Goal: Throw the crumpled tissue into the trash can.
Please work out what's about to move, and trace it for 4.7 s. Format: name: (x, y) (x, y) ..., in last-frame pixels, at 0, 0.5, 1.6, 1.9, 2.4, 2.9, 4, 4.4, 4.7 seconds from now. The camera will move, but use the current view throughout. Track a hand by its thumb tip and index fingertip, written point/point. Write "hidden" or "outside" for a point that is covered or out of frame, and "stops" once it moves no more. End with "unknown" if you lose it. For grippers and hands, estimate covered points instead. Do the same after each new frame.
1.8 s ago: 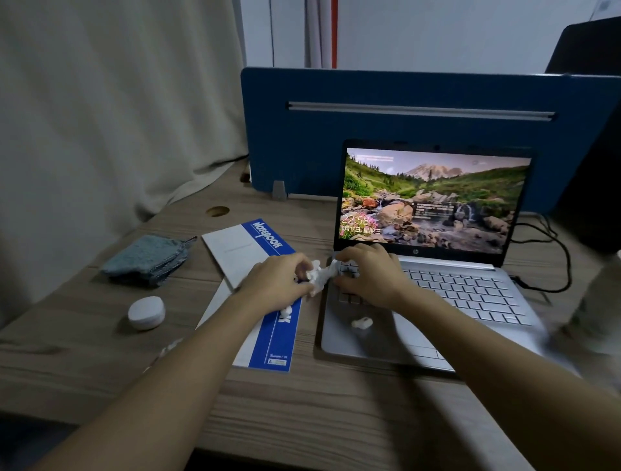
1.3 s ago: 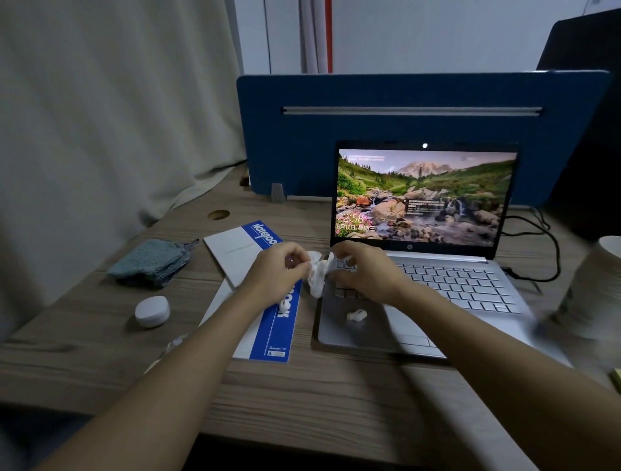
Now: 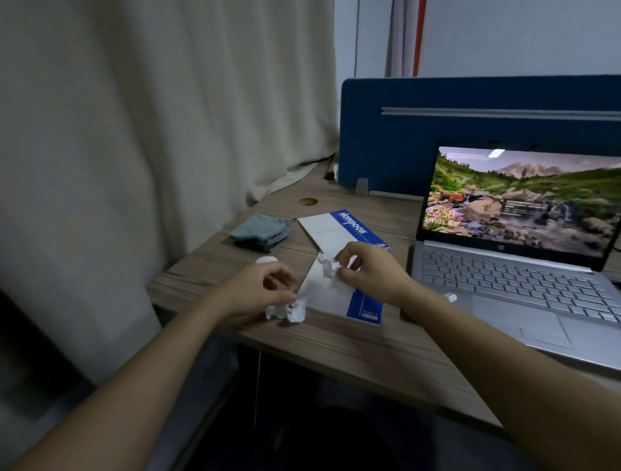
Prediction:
crumpled white tissue: (329, 265) (334, 270) (484, 288) (552, 325) (566, 348) (586, 326) outside outside outside
crumpled white tissue: (287, 310) (316, 291) hidden hidden hidden hidden hidden hidden hidden
crumpled white tissue: hidden outside outside outside (616, 378) (611, 326) hidden hidden hidden
left hand: (294, 299)/(296, 284) (311, 288)/(309, 284) (490, 296)/(498, 278) (564, 337)/(574, 322) (578, 363)/(588, 347) (593, 327)/(588, 303) outside outside outside
right hand: (335, 266)/(339, 264) (340, 274)/(345, 271) (526, 286)/(522, 289) outside outside outside outside outside outside

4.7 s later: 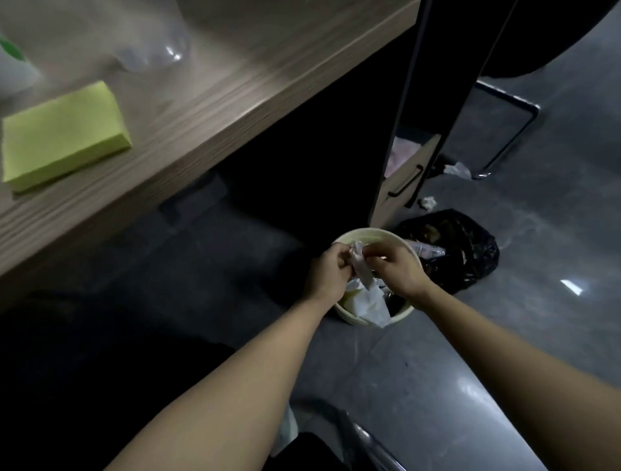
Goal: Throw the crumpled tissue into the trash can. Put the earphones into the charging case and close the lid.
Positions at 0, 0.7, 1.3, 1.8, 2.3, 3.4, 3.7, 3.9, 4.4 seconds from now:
left hand: (352, 264)/(356, 259) (350, 273)/(354, 257) (337, 264)/(336, 246) (288, 240)/(287, 206) (80, 170)/(78, 101) outside outside outside unknown
right hand: (369, 258)/(358, 261) (378, 269)/(372, 252) (369, 254)/(362, 239) (298, 221)/(289, 209) (155, 147)/(151, 138) outside outside outside outside

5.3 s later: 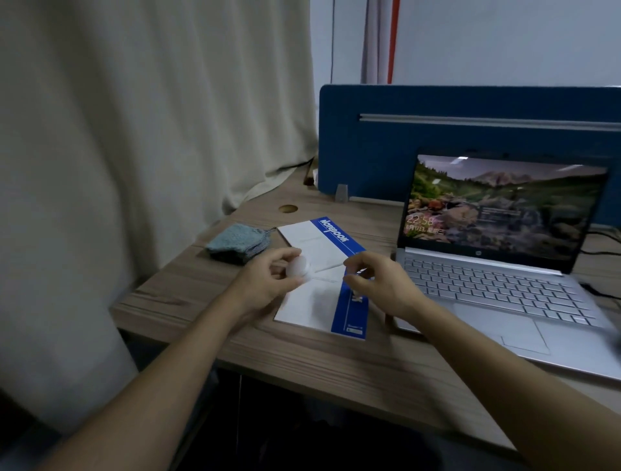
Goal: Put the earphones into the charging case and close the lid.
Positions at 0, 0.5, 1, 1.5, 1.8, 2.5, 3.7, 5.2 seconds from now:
white earphone charging case: (297, 269) (360, 275) (361, 274) (311, 291) stops
white earbud: (356, 291) (356, 291) (356, 291) (356, 291) (357, 289) (331, 286) hidden hidden
white earbud: (432, 308) (432, 308) (432, 308) (432, 308) (432, 308) (432, 308) (413, 286) (312, 282)
left hand: (306, 282)/(303, 253) (359, 289)/(360, 259) (348, 272)/(353, 251) (308, 267)/(313, 266) (305, 266)/(304, 267) (296, 264)/(298, 269) (337, 270)/(338, 267) (317, 284)/(315, 276)
right hand: (345, 273)/(344, 264) (367, 269)/(355, 275) (371, 277)/(359, 273) (364, 268)/(365, 265) (356, 286)/(357, 275) (334, 284)/(328, 281) (422, 289)/(409, 278) (391, 293)/(384, 287)

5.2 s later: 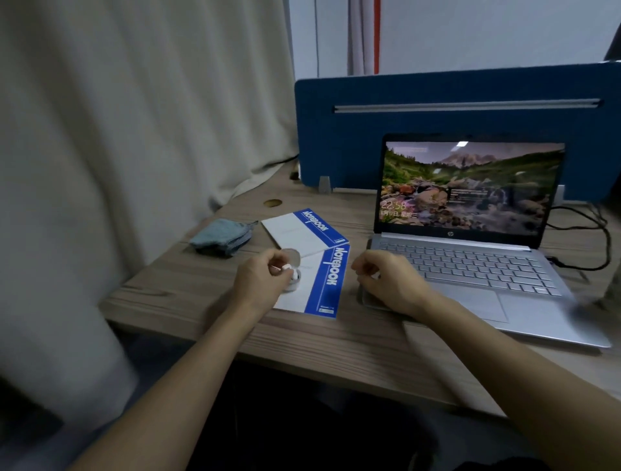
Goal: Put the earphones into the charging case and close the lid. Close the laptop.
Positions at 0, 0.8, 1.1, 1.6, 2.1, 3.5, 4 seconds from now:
white earphone charging case: (291, 278) (291, 278) (291, 278) (291, 278) (291, 276) (239, 272) (233, 273)
left hand: (292, 270)/(290, 262) (291, 272)/(281, 266) (291, 274)/(281, 276) (276, 252)/(277, 255) (277, 256)/(277, 263) (253, 277)/(246, 252) (354, 269)/(353, 253)
right hand: (361, 274)/(355, 269) (339, 279)/(334, 274) (331, 280)/(327, 275) (322, 269)/(317, 262) (309, 265)/(300, 256) (319, 268)/(314, 264) (409, 272)/(400, 264)

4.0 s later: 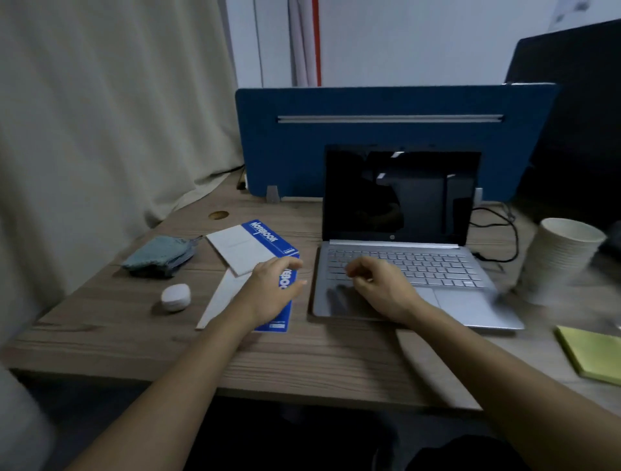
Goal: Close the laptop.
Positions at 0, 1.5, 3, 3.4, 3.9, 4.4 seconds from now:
silver HP laptop: (394, 245) (394, 239) (408, 277) (407, 280) (403, 272) (390, 243)
left hand: (304, 280)/(302, 263) (334, 171)/(326, 158) (346, 304)/(341, 288) (352, 314)/(345, 288) (351, 306)/(345, 281) (345, 267)/(341, 251)
right hand: (356, 278)/(347, 270) (400, 143)/(400, 151) (416, 311)/(413, 301) (424, 320)/(425, 310) (437, 312)/(440, 295) (416, 273)/(421, 262)

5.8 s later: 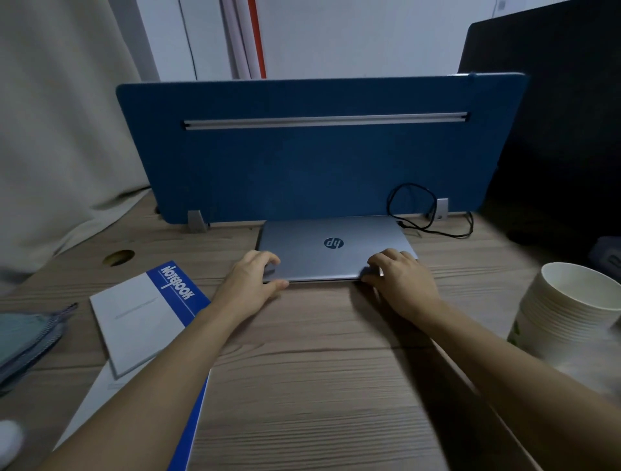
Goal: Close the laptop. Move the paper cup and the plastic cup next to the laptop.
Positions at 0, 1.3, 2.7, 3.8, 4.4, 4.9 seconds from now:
small blue and white notebook: (146, 313) (146, 313) (163, 328) (135, 407) (131, 418) (230, 377)
large blue and white notebook: (131, 408) (131, 408) (131, 408) (131, 408) (138, 447) (231, 404)
left hand: (288, 280)/(279, 262) (135, 376)/(124, 347) (144, 350)/(135, 313) (108, 447)/(102, 401) outside/(96, 417) (196, 435)/(201, 374)
right hand: (363, 274)/(369, 263) (236, 364)/(248, 333) (209, 314)/(214, 306) (186, 418)/(191, 410) outside/(189, 401) (256, 429)/(280, 366)

